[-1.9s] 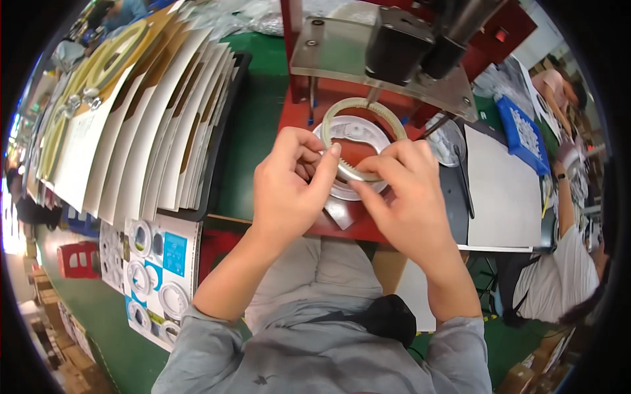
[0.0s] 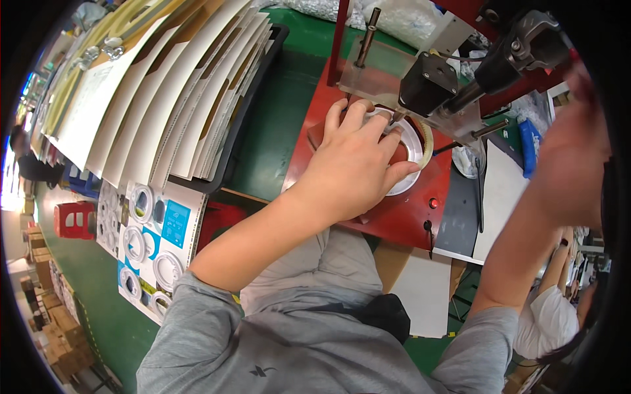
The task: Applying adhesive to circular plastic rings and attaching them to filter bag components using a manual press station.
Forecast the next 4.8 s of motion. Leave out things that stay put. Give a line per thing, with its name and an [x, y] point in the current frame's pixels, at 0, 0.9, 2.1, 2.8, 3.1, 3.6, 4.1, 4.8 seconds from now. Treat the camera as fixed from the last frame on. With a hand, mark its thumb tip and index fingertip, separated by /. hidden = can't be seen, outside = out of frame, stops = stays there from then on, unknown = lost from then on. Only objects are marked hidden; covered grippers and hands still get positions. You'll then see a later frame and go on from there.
yellowish toothed ring with clip: [399, 140] [405, 137] [396, 143] [396, 140] [399, 140] [396, 149] stops
press head with motor and lever: [428, 85] [441, 86] stops
left hand: [405, 168]/[398, 136] [309, 149]/[308, 132] [366, 186]/[370, 175] [352, 183]/[357, 177] [349, 197]/[361, 180] [339, 196]/[360, 176] [351, 171]/[356, 149] [359, 142]/[371, 130]
right hand: [581, 140]/[583, 120] [438, 236]/[446, 207] [413, 188]/[403, 172] [403, 183]/[400, 167] [406, 187]/[405, 167] [394, 194]/[393, 176] [387, 196]/[386, 178] [390, 200]/[387, 175]

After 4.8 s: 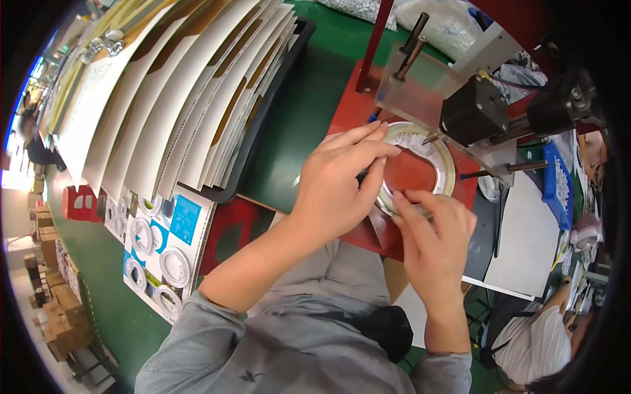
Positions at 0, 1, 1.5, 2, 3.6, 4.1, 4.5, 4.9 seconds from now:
yellowish toothed ring with clip: [414, 169] [413, 165] [390, 157] [381, 207] hidden hidden [543, 270] [543, 270]
white plastic ring housing: [411, 171] [415, 171] [392, 162] [382, 213] hidden hidden [544, 273] [544, 273]
white plastic ring housing: [175, 267] [175, 267] [175, 267] [175, 267] [170, 275] [185, 267] [294, 295] [406, 175]
press head with motor and lever: [474, 111] [474, 111] [494, 103] [518, 92] stops
left hand: [377, 158]/[390, 146] [390, 149]/[385, 126] [371, 145]/[354, 128] [340, 240]/[352, 208] [182, 240]/[162, 238] [196, 250]/[197, 250] [277, 287]/[293, 267] [162, 210]/[125, 155]
right hand: [404, 221]/[403, 196] [592, 247]/[599, 218] unknown

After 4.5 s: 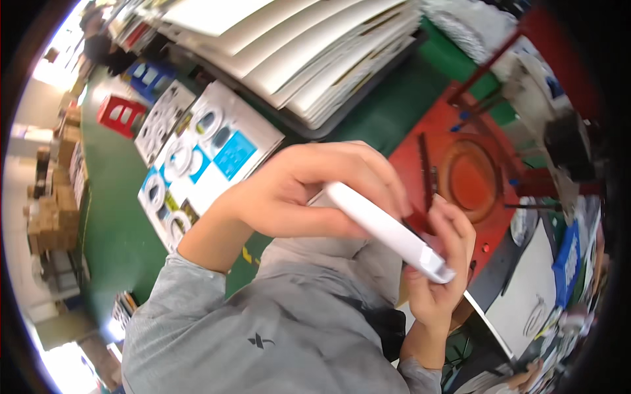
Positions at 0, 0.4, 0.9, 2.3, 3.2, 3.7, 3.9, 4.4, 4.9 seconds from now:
white plastic ring housing: [388, 231] [475, 184] stops
yellowish toothed ring with clip: outside outside outside [446, 275] [435, 276] [435, 280] [434, 293] [485, 288] [465, 283]
black applicator brush: [513, 266] [513, 266] [513, 266] [513, 266] [532, 247] [530, 241] [526, 252] [516, 284] [484, 250]
left hand: [357, 227]/[386, 211] [352, 86]/[399, 26] outside [404, 260]/[422, 242] [401, 263]/[417, 247] [402, 262]/[419, 246] [402, 268]/[423, 253] [451, 236]/[484, 238] [427, 221]/[469, 219]
right hand: [412, 253]/[430, 214] [447, 221]/[459, 194] [413, 240]/[431, 210] [440, 292]/[464, 286] [522, 262]/[521, 265] [526, 256]/[526, 255] [525, 264]/[524, 261] [512, 305]/[512, 292] [495, 284]/[506, 268]

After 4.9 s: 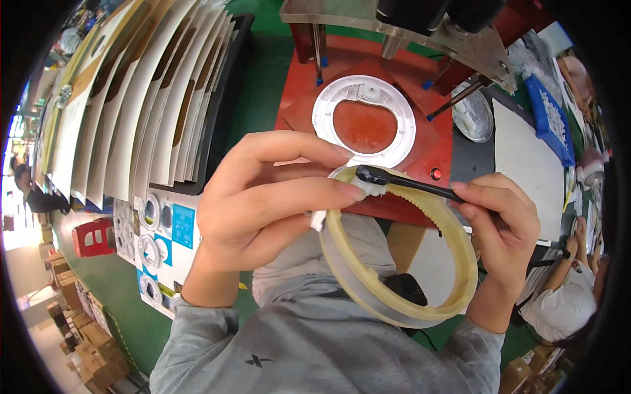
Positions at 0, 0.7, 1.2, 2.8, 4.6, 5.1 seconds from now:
yellowish toothed ring with clip: [398, 246] [390, 253] [366, 235] [371, 103] [376, 110] [388, 97]
black applicator brush: [419, 186] [450, 291] [501, 152] [483, 168] stops
press head with motor and lever: [411, 14] [411, 14] [411, 14] hidden hidden [426, 33]
left hand: [316, 205]/[344, 181] [353, 259]/[378, 263] [293, 216]/[313, 198] [360, 133]/[359, 114] [418, 145]/[397, 109] [396, 137]/[388, 105]
right hand: [462, 210]/[462, 188] [490, 299]/[490, 279] [504, 172]/[503, 162] unknown

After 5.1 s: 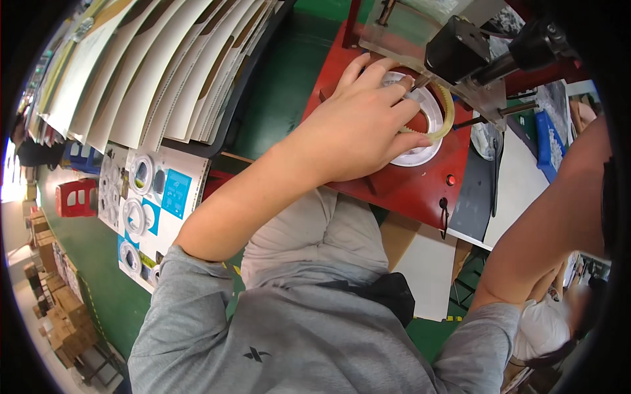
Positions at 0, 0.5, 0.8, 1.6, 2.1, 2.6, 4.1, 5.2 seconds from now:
yellowish toothed ring with clip: [418, 101] [412, 102] [412, 102] [410, 103] [405, 106] [405, 105] [399, 118] [400, 123]
left hand: [419, 141]/[416, 109] [320, 115]/[315, 91] [316, 118]/[314, 94] [383, 148]/[385, 143] [363, 150]/[364, 142] [359, 145]/[361, 139] [351, 134]/[358, 114] [365, 99]/[373, 97]
right hand: [581, 157]/[588, 147] [451, 204]/[459, 176] [442, 211]/[455, 181] [430, 149]/[424, 131] [413, 153]/[411, 136] [411, 150]/[411, 134] [393, 162]/[390, 144] [413, 119]/[427, 91]

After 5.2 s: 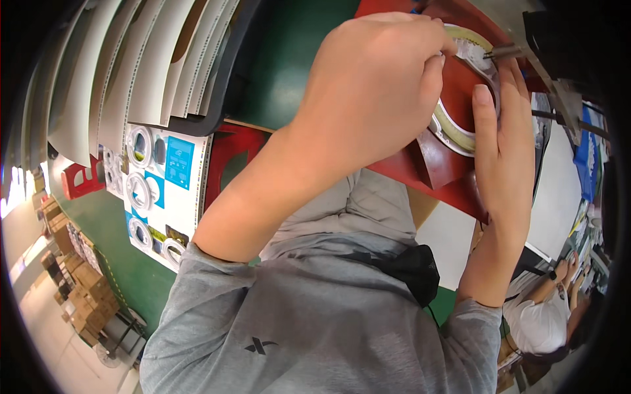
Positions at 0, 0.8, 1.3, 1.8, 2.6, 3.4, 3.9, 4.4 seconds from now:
white plastic ring housing: [461, 91] [461, 79] [470, 90] [457, 202] [552, 218] hidden hidden [572, 341]
yellowish toothed ring with clip: [463, 89] [465, 79] [479, 92] [455, 224] [555, 214] hidden hidden [573, 344]
white plastic ring housing: [175, 252] [175, 252] [175, 252] [175, 252] [175, 252] [175, 252] [172, 246] [248, 365]
left hand: [433, 54]/[442, 53] [433, 50]/[426, 18] [441, 65]/[413, 32] [390, 244]/[397, 190] [419, 261]/[419, 254] [166, 200]/[157, 204] [194, 231]/[189, 238] [258, 248]/[268, 216]

